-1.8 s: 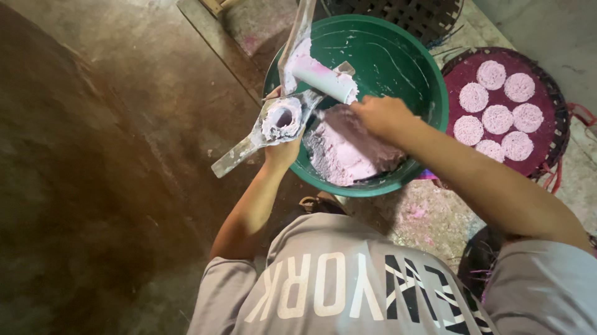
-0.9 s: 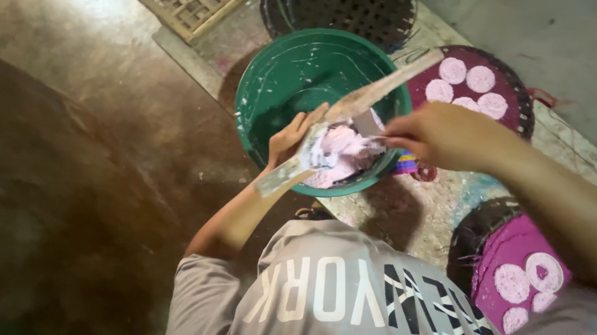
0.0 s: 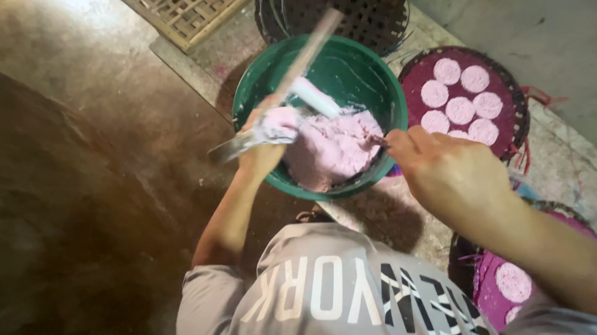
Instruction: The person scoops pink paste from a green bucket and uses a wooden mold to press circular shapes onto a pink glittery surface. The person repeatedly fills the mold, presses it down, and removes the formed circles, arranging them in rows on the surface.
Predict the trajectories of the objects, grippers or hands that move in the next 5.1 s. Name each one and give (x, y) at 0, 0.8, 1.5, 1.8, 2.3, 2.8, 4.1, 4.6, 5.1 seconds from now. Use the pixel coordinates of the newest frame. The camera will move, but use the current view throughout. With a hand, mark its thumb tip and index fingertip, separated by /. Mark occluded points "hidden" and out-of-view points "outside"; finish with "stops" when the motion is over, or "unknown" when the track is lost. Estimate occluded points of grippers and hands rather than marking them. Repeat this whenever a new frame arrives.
wooden press base with brass nozzle: (271, 132) (284, 105) (453, 234) (535, 282) outside (559, 291) outside outside outside
wooden press handle with white plunger: (297, 73) (286, 38) outside outside outside (595, 312) outside outside outside
thin paste spatula: (379, 140) (331, 143) (322, 136) stops
white plastic ring: (550, 277) (550, 277) (550, 277) (550, 277) (550, 277) (550, 277) (551, 291) (530, 280) (541, 273)
left hand: (297, 125)/(283, 86) (294, 100)/(276, 72) (451, 256)/(477, 239) (520, 321)/(556, 311) outside (578, 216)/(586, 231) (510, 283)/(538, 286) (513, 295)/(552, 261) (534, 293)/(565, 249)
right hand: (399, 162)/(392, 146) (347, 163)/(337, 140) outside outside outside outside outside outside outside

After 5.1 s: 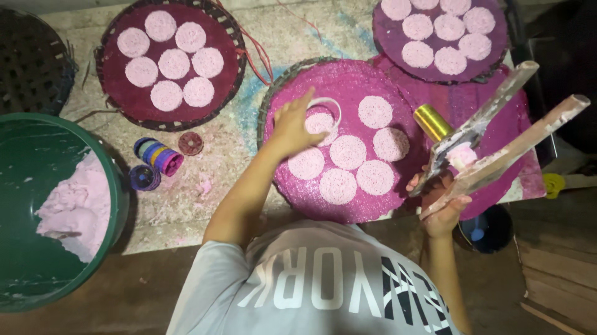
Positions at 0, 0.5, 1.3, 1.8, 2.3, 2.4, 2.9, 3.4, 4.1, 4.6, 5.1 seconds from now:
wooden press base with brass nozzle: (453, 146) (458, 155) (398, 136) (342, 121) (232, 115) (227, 116) (237, 104) (249, 119) (253, 104) (333, 93) (482, 139)
wooden press handle with white plunger: (492, 166) (497, 174) (433, 155) (372, 122) (249, 96) (241, 97) (251, 90) (263, 102) (269, 94) (353, 92) (491, 130)
white plastic ring: (322, 117) (314, 84) (281, 130) (274, 125) (270, 130) (270, 130) (270, 130) (270, 130) (270, 130) (291, 131) (297, 134)
left hand: (328, 138)/(311, 86) (277, 90)/(281, 79) (289, 153)/(273, 99) (286, 125)/(276, 78) (207, 73)/(221, 75) (203, 78)/(216, 80) (221, 70)/(229, 72) (232, 77)/(240, 81) (238, 66)/(257, 61) (276, 140)/(282, 118) (300, 158)/(282, 106)
right hand: (475, 199)/(428, 166) (480, 209)/(434, 172) (427, 192)/(393, 161) (380, 160)/(358, 157) (307, 114)/(324, 147) (297, 117)/(319, 148) (298, 107)/(319, 120) (307, 114)/(330, 141) (307, 111)/(321, 131) (380, 118)/(369, 134) (478, 157)/(501, 169)

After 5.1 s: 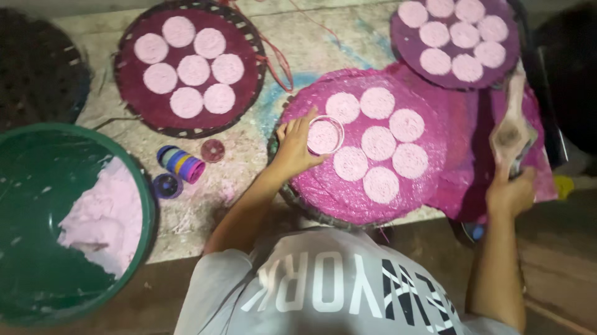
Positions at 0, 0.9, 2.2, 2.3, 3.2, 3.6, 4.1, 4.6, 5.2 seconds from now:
wooden press base with brass nozzle: (504, 144) (442, 168) stops
wooden press handle with white plunger: (513, 136) (429, 164) stops
white plastic ring: (325, 135) (203, 204) stops
round pink mesh mat: (364, 146) (364, 146) (364, 146) (364, 146) (364, 146) (364, 146) (364, 146) (364, 146) (319, 137)
black woven tray with blue rim and red patch: (39, 67) hidden outside outside outside outside outside (137, 43) (473, 301)
small purple plastic cup: (188, 167) (188, 167) (160, 174) (161, 174) (118, 114) stops
small purple plastic cup: (190, 169) (190, 169) (174, 175) (175, 174) (127, 90) outside hidden hidden (106, 12)
small pink plastic cup: (195, 172) (195, 172) (180, 177) (183, 175) (133, 85) outside (216, 29) (206, 37) (206, 37)
left hand: (328, 159)/(314, 107) (160, 228)/(133, 205) outside outside outside outside outside outside (336, 230)/(343, 212)
right hand: (498, 161)/(518, 174) (251, 193)/(231, 180) (126, 196)/(128, 169) (129, 196)/(128, 168) (100, 95)/(106, 82) (91, 9)/outside (190, 30)/(212, 16) (197, 156)/(210, 138) outside

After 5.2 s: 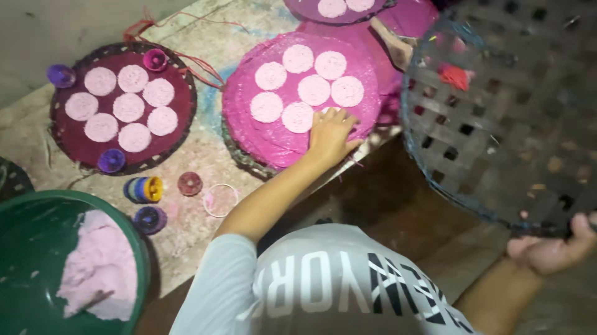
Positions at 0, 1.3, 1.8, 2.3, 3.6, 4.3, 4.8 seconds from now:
round pink mesh mat: (303, 98) (310, 103) (342, 112) (310, 99) (139, 105) stops
black woven tray with blue rim and red patch: (518, 107) (487, 153) (385, 142) (315, 109) (146, 116) (141, 107) (141, 107)
left hand: (360, 144)/(356, 123) (383, 106)/(375, 105) (418, 142)/(414, 136) (371, 190)/(368, 168) (59, 315)/(49, 307) (67, 306)/(63, 299) (200, 227)/(196, 217)
right hand: (578, 221)/(579, 205) (566, 207)/(556, 179) (443, 180)/(434, 152) (379, 156)/(372, 142) (184, 143)/(182, 142) (198, 136)/(196, 127) (299, 119)/(286, 110)

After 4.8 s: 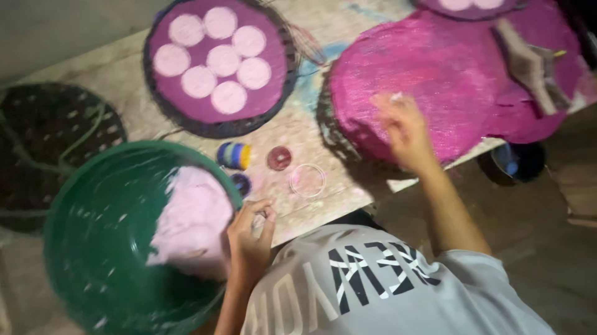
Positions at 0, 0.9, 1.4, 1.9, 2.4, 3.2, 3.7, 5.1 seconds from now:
wooden press base with brass nozzle: (543, 65) (549, 29) (353, 289) outside outside outside outside (143, 310)
wooden press handle with white plunger: (525, 67) (575, 2) (389, 278) outside (64, 315) outside outside (58, 297)
thin paste spatula: (187, 255) (187, 255) (187, 255) (187, 255) (187, 255) (160, 221) (210, 232) (182, 208)
white plastic ring: (308, 181) (392, 137) (384, 140) (375, 142) stops
left hand: (270, 216)/(267, 205) (391, 129)/(374, 101) (369, 303)/(364, 268) outside/(225, 332) (152, 327)/(141, 318) (141, 320)/(126, 324) (127, 322)/(108, 329) (145, 295)/(114, 306)
right hand: (389, 121)/(380, 110) (541, 75)/(527, 89) (415, 263)/(366, 224) (274, 332)/(272, 301) (122, 277)/(98, 264) (164, 226)/(157, 222) (208, 242)/(184, 271) (184, 254)/(159, 255)

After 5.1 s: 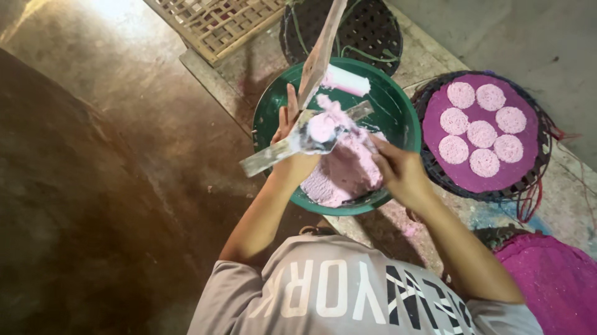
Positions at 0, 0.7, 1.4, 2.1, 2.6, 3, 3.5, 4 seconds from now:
wooden press base with brass nozzle: (315, 135) (302, 147) (390, 201) (553, 314) outside outside (553, 330) (543, 326)
wooden press handle with white plunger: (316, 65) (343, 104) (541, 191) outside outside outside outside outside
thin paste spatula: (359, 133) (344, 155) (307, 129) stops
left hand: (321, 132)/(313, 110) (319, 151)/(317, 119) (397, 230)/(417, 199) (544, 333)/(584, 319) (483, 301)/(485, 287) (589, 266)/outside (547, 252)/(568, 252) (532, 248)/(545, 254)
right hand: (373, 160)/(368, 139) (374, 169)/(363, 149) (566, 207)/outside outside outside outside outside outside

